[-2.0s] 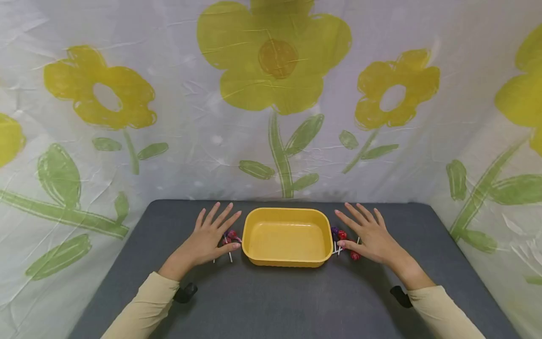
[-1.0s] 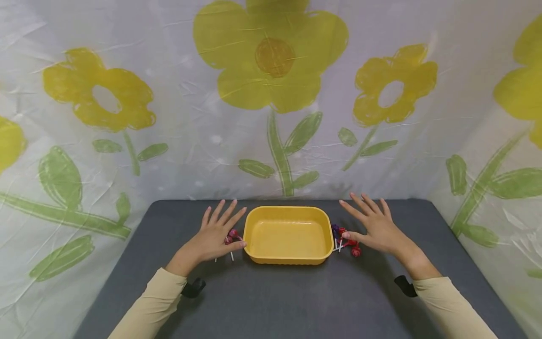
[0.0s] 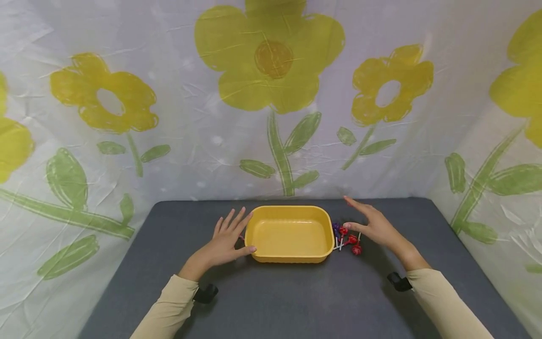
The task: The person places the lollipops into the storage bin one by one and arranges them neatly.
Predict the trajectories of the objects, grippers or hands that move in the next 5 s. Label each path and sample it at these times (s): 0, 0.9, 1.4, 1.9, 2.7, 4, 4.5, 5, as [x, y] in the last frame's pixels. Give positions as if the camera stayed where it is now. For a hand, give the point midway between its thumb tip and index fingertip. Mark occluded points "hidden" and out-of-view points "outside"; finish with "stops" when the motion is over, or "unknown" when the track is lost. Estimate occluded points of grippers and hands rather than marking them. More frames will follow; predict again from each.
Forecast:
right hand: [339, 211] [340, 220] [335, 221] [322, 227] [321, 232] [321, 231] unknown

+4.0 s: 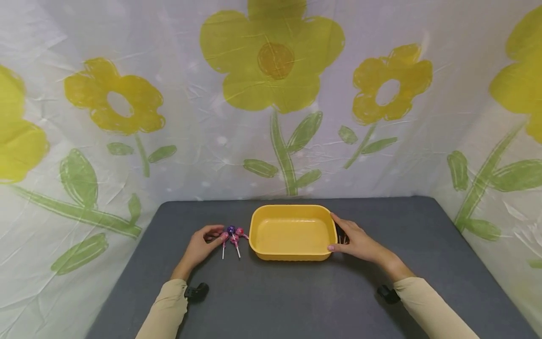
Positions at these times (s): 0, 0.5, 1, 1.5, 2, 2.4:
pink lollipop: [224, 240] [224, 239] [223, 241] [221, 240] [220, 229] [229, 218]
left hand: [221, 231] [222, 233] [222, 235] [220, 232] [219, 221] [228, 212]

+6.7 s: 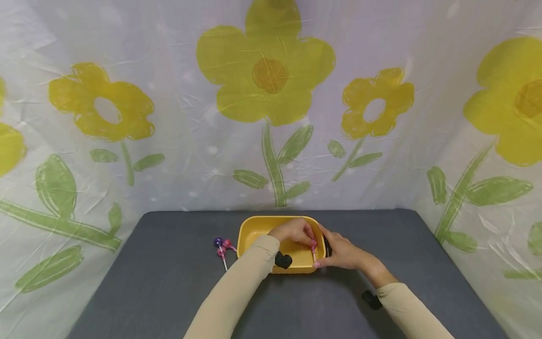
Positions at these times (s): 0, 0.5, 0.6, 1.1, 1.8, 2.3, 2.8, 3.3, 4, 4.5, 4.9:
left hand: [309, 244] [309, 244] [308, 245] [308, 239] [293, 219] [267, 213] [241, 214] [228, 221] [211, 241] [210, 249] unknown

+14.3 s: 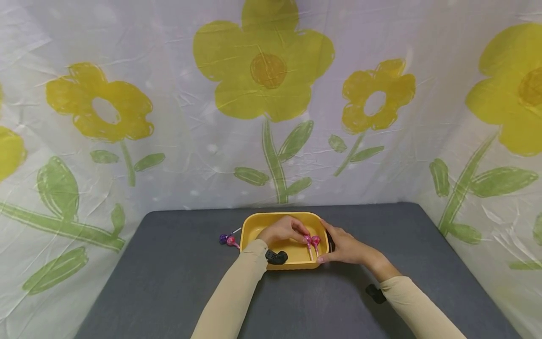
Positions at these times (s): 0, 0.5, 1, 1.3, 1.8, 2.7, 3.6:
left hand: [303, 238] [304, 238] [304, 239] [304, 239] [304, 239] [297, 231] [251, 210]

